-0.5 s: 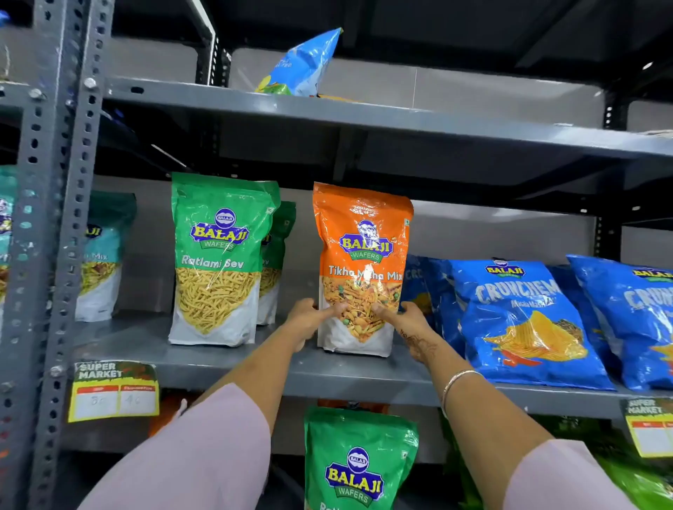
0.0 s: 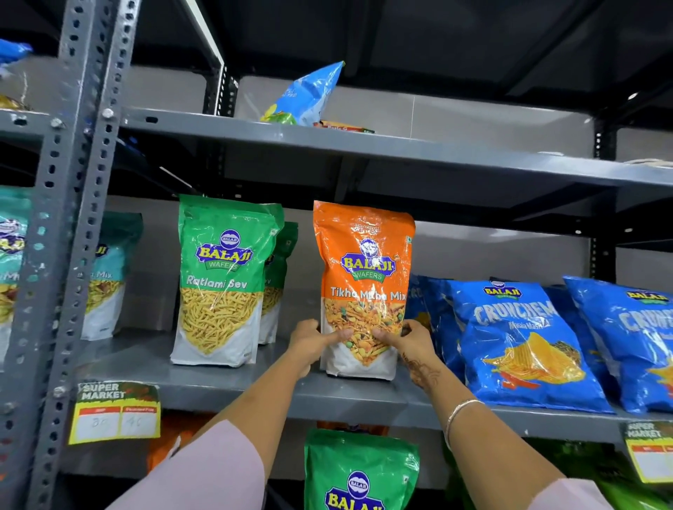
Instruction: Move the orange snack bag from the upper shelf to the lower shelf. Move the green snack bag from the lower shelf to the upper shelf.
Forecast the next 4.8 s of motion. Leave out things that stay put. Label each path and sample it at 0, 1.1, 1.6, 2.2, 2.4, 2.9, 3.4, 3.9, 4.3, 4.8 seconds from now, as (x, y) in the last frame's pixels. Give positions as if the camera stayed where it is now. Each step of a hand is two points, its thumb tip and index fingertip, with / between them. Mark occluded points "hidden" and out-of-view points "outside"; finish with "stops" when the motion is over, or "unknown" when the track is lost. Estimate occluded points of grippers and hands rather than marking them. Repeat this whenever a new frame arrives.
orange Balaji Tikha Mitha Mix bag: (363, 290) (606, 369) outside outside stops
green Balaji Ratlami Sev bag: (357, 503) (357, 503) (357, 503) (357, 503) (357, 503) (357, 503) outside outside outside (384, 475)
left hand: (354, 330)/(332, 328) (585, 453)/(529, 418) outside outside outside outside outside outside outside outside
right hand: (368, 332)/(389, 326) (623, 469)/(610, 422) outside outside outside outside outside outside outside outside

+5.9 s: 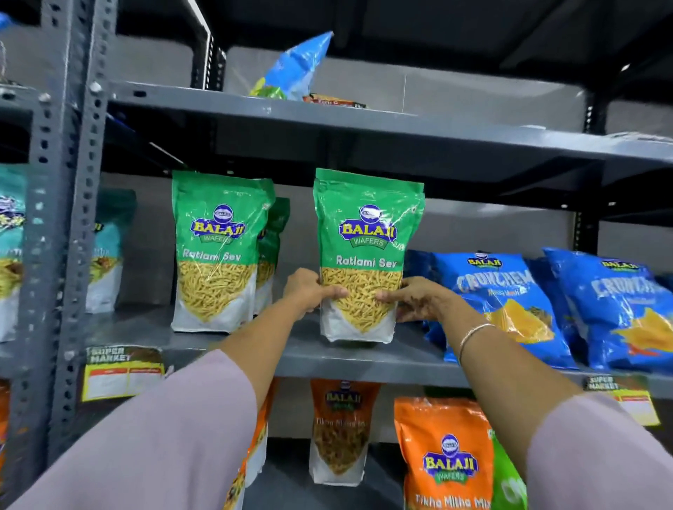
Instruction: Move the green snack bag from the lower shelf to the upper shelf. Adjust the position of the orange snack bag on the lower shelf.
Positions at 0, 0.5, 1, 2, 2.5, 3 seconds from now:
orange Balaji Tikha Mitha Mix bag: (446, 473) (446, 473) (446, 473) (442, 480) (366, 458) (350, 462)
left hand: (352, 292)/(323, 293) (351, 297)/(327, 303) (366, 321)/(354, 308) outside/(413, 506) (354, 498)/(338, 482) (339, 499)/(323, 483)
right hand: (372, 299)/(374, 293) (374, 306)/(375, 303) (429, 345)/(418, 354) outside/(462, 499) (372, 496)/(383, 476) (357, 495)/(369, 474)

